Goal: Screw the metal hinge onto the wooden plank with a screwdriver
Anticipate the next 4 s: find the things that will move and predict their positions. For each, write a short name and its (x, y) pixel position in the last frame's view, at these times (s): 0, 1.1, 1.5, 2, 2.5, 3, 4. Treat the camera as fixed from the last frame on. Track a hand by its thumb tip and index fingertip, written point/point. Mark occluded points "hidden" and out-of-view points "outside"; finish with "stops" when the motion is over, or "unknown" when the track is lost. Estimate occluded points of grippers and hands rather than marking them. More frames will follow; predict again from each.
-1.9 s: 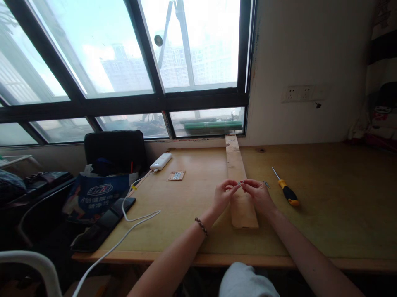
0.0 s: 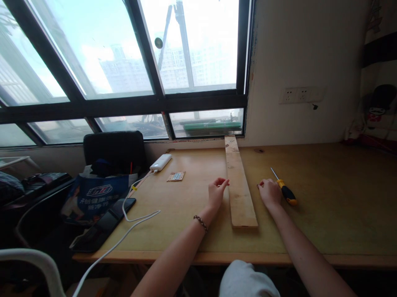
left hand: (229, 180)/(228, 183) (228, 180)/(227, 183) (228, 180)/(227, 183) (228, 180)/(227, 184) (227, 180)/(227, 184) (227, 180)/(227, 184) (192, 180)/(187, 176)
right hand: (260, 185)/(261, 186) (266, 183)/(265, 185) (263, 183)/(259, 179) (254, 184)/(252, 184) (258, 183)/(258, 185) (260, 181)/(258, 182) (250, 185)/(246, 186)

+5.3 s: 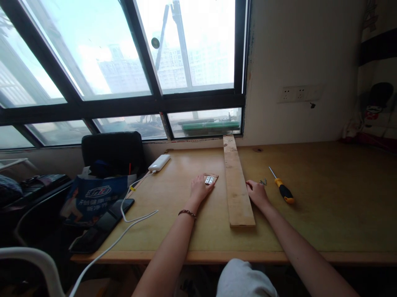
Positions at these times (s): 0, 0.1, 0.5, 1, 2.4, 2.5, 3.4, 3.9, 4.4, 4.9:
metal hinge attached to small wooden block: (210, 180) (211, 180) (213, 177) (233, 180) (220, 175) (215, 173) (217, 161) stops
left hand: (213, 183)/(206, 176) (215, 184)/(207, 176) (217, 179)/(209, 172) (236, 188)/(228, 175) (223, 179)/(224, 177) (218, 176)/(218, 173) (222, 168)/(223, 167) stops
right hand: (247, 184)/(243, 185) (248, 184)/(243, 186) (247, 179)/(244, 179) (240, 182)/(237, 182) (228, 177)/(228, 179) (225, 175)/(226, 179) (227, 160)/(226, 160) (227, 164)/(228, 159) (228, 164)/(227, 164) (225, 166)/(223, 165)

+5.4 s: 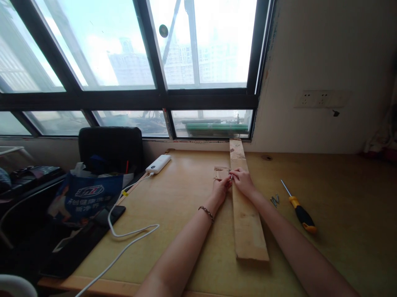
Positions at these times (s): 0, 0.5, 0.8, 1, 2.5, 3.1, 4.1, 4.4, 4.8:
small metal screw: hidden hidden hidden hidden (240, 166) (232, 169) (231, 170) hidden hidden
right hand: (234, 175)/(229, 174) (262, 173)/(258, 172) (269, 182)/(265, 181) (266, 183)/(263, 182) (243, 165)/(241, 165) (232, 166)/(230, 165) (231, 169)/(231, 167) (249, 164)/(249, 164) (278, 193)/(274, 192)

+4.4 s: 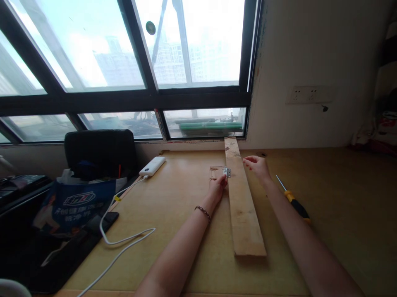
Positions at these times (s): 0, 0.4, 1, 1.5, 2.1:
small metal screw: hidden hidden (269, 193) (261, 173) (229, 167)
right hand: (244, 161)/(244, 161) (273, 188)/(269, 188) (274, 193)/(270, 191) (261, 177)/(258, 173) (230, 167)/(229, 165)

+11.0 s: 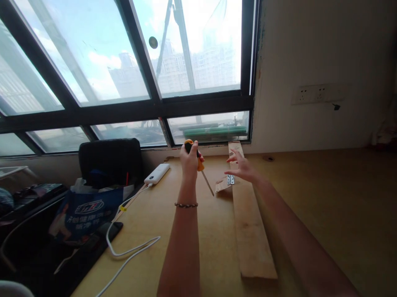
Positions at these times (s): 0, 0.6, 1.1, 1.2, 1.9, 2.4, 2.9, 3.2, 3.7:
yellow and black screwdriver: (197, 158) (209, 182) (208, 182) (208, 182) (207, 180) (199, 155) (207, 154) (210, 154) (214, 154)
left hand: (197, 142)/(195, 146) (218, 176)/(215, 175) unknown
right hand: (225, 174)/(230, 150) (229, 189)/(230, 162) (230, 188)/(230, 163) (230, 188)/(230, 163) (228, 187)/(230, 164) (228, 187)/(229, 168) (228, 187)/(230, 166) stops

